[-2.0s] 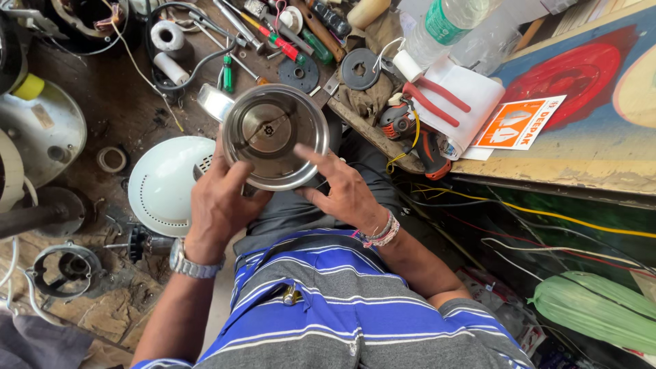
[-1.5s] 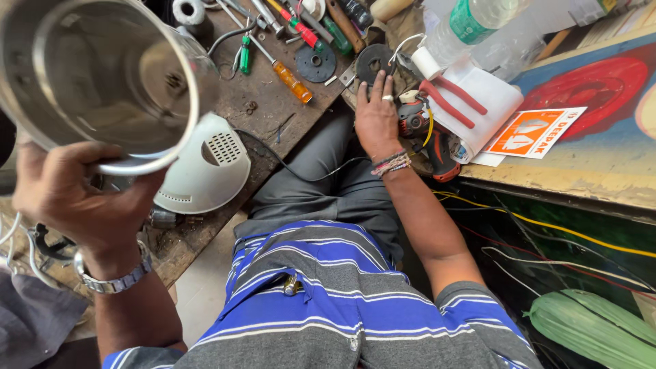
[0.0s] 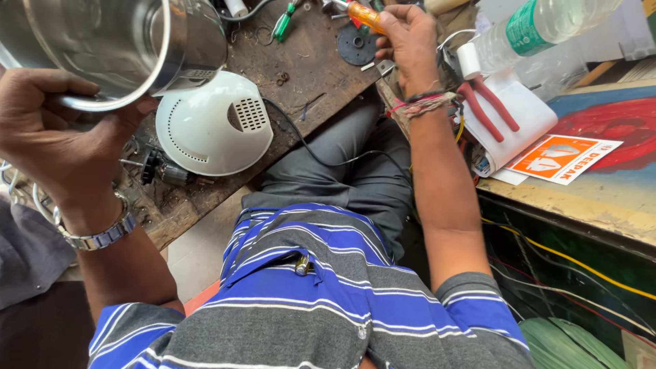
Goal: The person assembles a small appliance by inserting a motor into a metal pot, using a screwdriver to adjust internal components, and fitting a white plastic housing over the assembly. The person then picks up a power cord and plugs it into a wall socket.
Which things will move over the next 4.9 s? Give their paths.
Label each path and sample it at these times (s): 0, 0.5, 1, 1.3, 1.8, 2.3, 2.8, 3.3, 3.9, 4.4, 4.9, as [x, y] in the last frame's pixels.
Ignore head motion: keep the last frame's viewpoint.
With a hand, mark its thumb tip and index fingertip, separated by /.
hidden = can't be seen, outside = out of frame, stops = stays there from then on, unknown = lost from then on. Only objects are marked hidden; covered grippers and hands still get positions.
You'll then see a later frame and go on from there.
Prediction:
stainless steel mixer jar: [123, 43] [163, 34] [296, 85] [308, 79] [315, 79] [310, 77] [313, 75] [313, 75] [312, 69] stops
orange-handled screwdriver: [355, 10] [316, 51] [321, 60] stops
white cylindrical capacitor with wires: [468, 60] [468, 60] [468, 60] [468, 60] [389, 49] [378, 54] [453, 68] [454, 46] [439, 37] stops
left hand: [138, 111]/[88, 97] [191, 104]/[143, 86] [285, 137]/[263, 119] [284, 135]/[273, 101] [279, 137]/[225, 68] [280, 137]/[237, 69] [283, 135]/[233, 63] [282, 134]/[235, 62] [251, 134]/[208, 83] [205, 95]/[165, 68] [149, 78]/[157, 80]
right hand: [381, 14]/[383, 13] [324, 93]/[320, 70] [403, 76]/[411, 61] [477, 82]/[486, 77] [384, 73]/[400, 55] [373, 72]/[391, 58] [454, 84]/[461, 76] [443, 66]/[461, 56] [410, 75]/[417, 61] [274, 177]/[272, 165] [246, 177]/[214, 136]

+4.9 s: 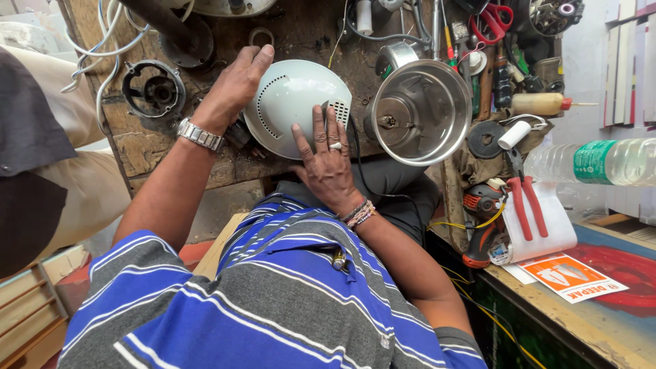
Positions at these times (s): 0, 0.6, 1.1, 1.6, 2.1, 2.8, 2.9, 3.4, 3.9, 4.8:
stainless steel mixer jar: [418, 113] [418, 113] [418, 113] [418, 113] [418, 113] [592, 146] [594, 148] [503, 133] [436, 112] [437, 104]
white domed plastic motor housing: [297, 109] [319, 111] [321, 109] [300, 109] [299, 111] [299, 111] [299, 111] [299, 111] [294, 110] [315, 102]
left hand: [269, 48]/[264, 51] [258, 54]/[280, 35] [266, 53]/[282, 32] [281, 94]/[264, 69] [338, 105]/[333, 69] [342, 104]/[332, 69] [341, 104]/[331, 67] [325, 89]/[313, 55] [253, 69]/[246, 73] [226, 35]/[256, 44]
right hand: [293, 169]/[294, 122] [315, 164]/[346, 127] [312, 163]/[346, 125] [301, 161]/[298, 124] [417, 169]/[464, 146] [544, 182]/[572, 196] [544, 183]/[573, 198] [472, 181]/[500, 185] [405, 154]/[431, 152] [321, 155]/[351, 103]

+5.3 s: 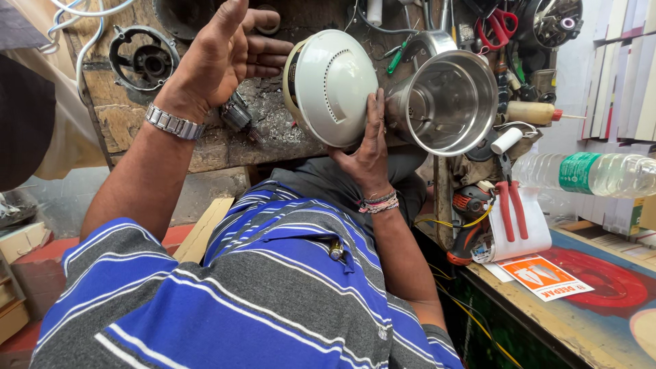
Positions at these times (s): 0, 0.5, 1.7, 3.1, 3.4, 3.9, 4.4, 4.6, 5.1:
stainless steel mixer jar: [447, 103] [447, 103] [447, 103] [581, 179] [525, 157] [460, 128] [427, 112] stops
white domed plastic motor housing: [331, 89] [299, 97] stops
left hand: [238, 10]/[270, 14] [250, 30]/[250, 43] [325, 84]/[311, 34] [329, 84]/[314, 32] [327, 84]/[312, 33] [329, 84]/[316, 52] [329, 98]/[341, 82] [331, 99]/[341, 84] [338, 126]/[348, 107]
right hand: [322, 143]/[373, 95] [301, 148]/[317, 104] [331, 187]/[335, 174] [543, 219]/[562, 230] [505, 201]/[519, 209] [435, 174]/[459, 173] [404, 158]/[424, 153] [400, 157]/[427, 148] [397, 154]/[426, 147]

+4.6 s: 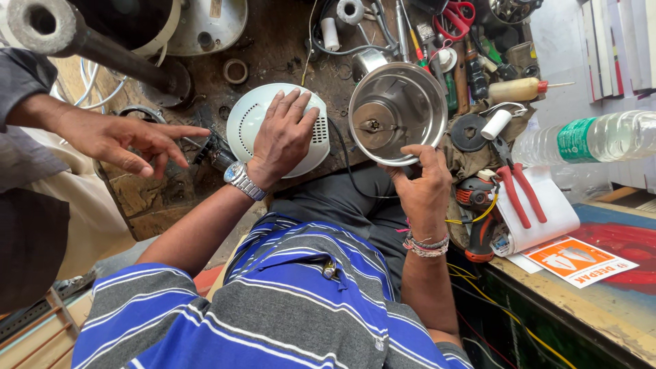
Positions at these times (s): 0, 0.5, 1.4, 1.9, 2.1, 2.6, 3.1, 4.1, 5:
white domed plastic motor housing: [278, 130] [277, 127] [273, 127] [288, 123] [290, 125] [290, 122] [290, 123] [283, 135] [274, 126]
left hand: [307, 125]/[314, 108] [321, 147]/[326, 127] [317, 172]/[326, 150] [312, 160]/[315, 145] [315, 158]/[314, 143] [312, 155]/[313, 143] [313, 155]/[310, 144] [309, 142]/[308, 135] [241, 84]/[224, 81]
right hand: [383, 164]/[407, 150] [379, 162]/[406, 149] [435, 204]/[486, 180] outside outside outside outside [375, 285]/[383, 274] [296, 192]/[293, 148]

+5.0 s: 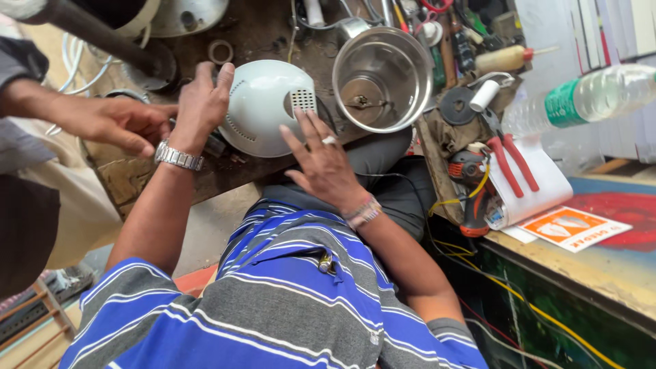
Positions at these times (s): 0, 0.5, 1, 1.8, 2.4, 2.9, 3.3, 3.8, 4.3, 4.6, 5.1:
white domed plastic motor housing: [265, 108] [278, 108] [292, 106] [300, 106] [288, 105] [261, 103] [331, 147] [442, 252] stops
left hand: [230, 67]/[213, 67] [190, 59]/[227, 65] [198, 62]/[239, 59] [279, 128]/[251, 77] [272, 93]/[251, 68] [229, 93]/[219, 81] [327, 140]/[322, 110] outside outside outside outside
right hand: [290, 175]/[285, 127] [281, 156]/[302, 117] [293, 156]/[331, 114] [322, 182]/[339, 143] outside outside outside outside outside outside outside

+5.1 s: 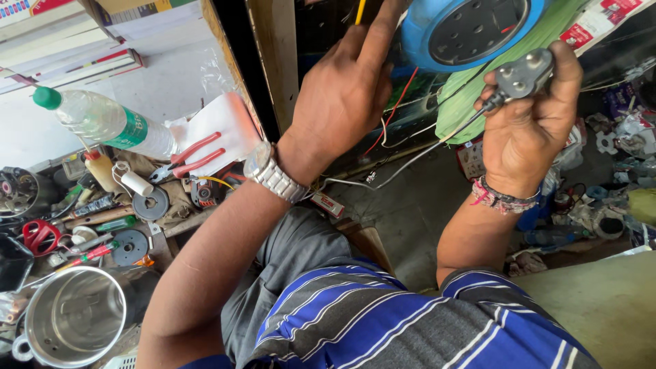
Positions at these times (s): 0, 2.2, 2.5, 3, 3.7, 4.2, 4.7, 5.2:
white domed plastic motor housing: [121, 363] [121, 363] [121, 363] [121, 363] [121, 363] [121, 363] outside outside
black power plug with cord: [524, 75] [378, 93] [454, 103] [476, 46] [482, 27] hidden hidden hidden
round blue extension socket reel: [474, 26] [475, 20] [475, 20] [476, 11] [478, 11] hidden hidden hidden
left hand: [391, 73]/[392, 8] [372, 151]/[376, 131] [404, 162]/[416, 124] [400, 99]/outside [407, 117]/[403, 23] [289, 237]/[282, 209] outside outside

